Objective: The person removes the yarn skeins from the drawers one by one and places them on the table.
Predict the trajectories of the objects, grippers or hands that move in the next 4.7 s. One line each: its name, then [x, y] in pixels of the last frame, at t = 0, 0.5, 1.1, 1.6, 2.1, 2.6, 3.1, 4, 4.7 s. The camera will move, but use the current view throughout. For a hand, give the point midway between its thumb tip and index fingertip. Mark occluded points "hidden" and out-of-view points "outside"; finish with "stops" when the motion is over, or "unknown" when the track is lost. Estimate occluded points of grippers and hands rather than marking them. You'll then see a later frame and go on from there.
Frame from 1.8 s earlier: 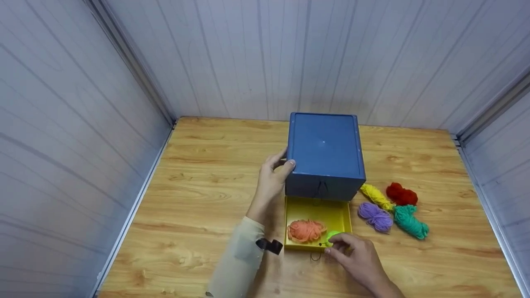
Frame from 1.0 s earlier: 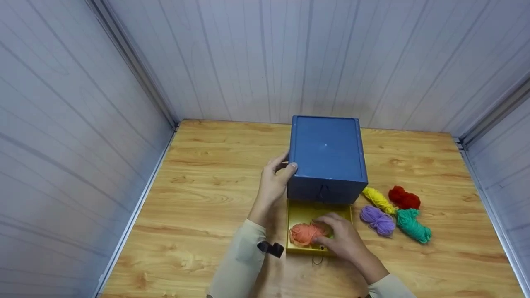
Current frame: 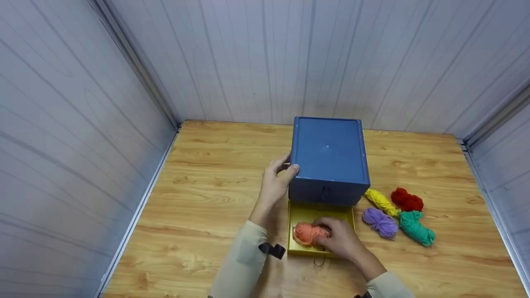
orange yarn skein: [311, 234] [318, 230] [337, 229] [356, 227] [374, 230] [380, 239] [382, 242] [386, 242] [386, 242]
right hand: [310, 232] [319, 230] [338, 230] [358, 227] [376, 230] [381, 237] [382, 240] [369, 230] [340, 235]

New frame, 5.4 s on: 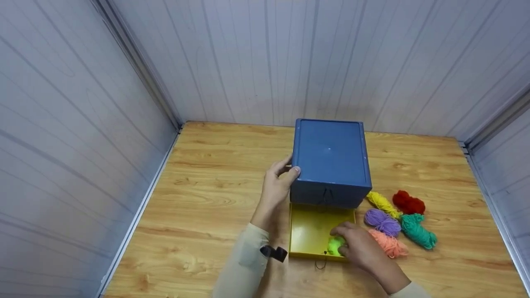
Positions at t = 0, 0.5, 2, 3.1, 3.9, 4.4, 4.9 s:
lime green yarn ball: [337, 246] [334, 246] [351, 242] [404, 240] [421, 249] stops
right hand: [333, 241] [327, 244] [343, 239] [399, 232] [416, 241] [412, 243] [412, 240]

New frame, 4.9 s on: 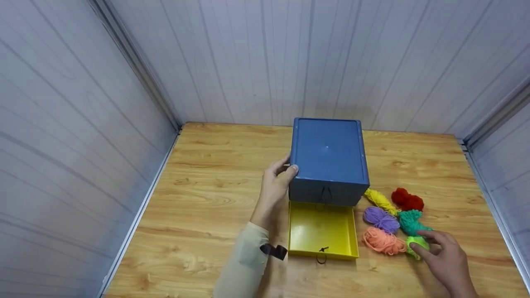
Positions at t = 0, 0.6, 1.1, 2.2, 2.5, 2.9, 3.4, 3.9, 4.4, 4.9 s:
yellow plastic drawer: [323, 228] [323, 228] [323, 228] [323, 228] [323, 228] [323, 228] [323, 228] [322, 225] [323, 218] [322, 213]
right hand: [410, 237] [383, 234] [365, 243] [336, 262] [329, 267] [321, 269] [315, 266] [316, 261] [318, 250] [318, 239]

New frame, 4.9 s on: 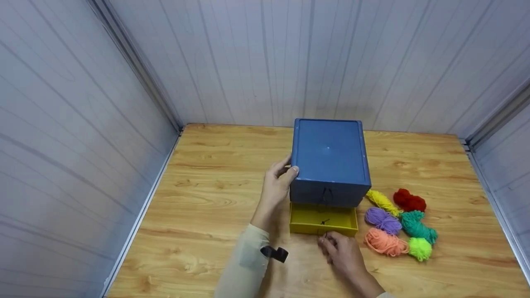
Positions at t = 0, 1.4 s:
right hand: [319, 240] [320, 218]

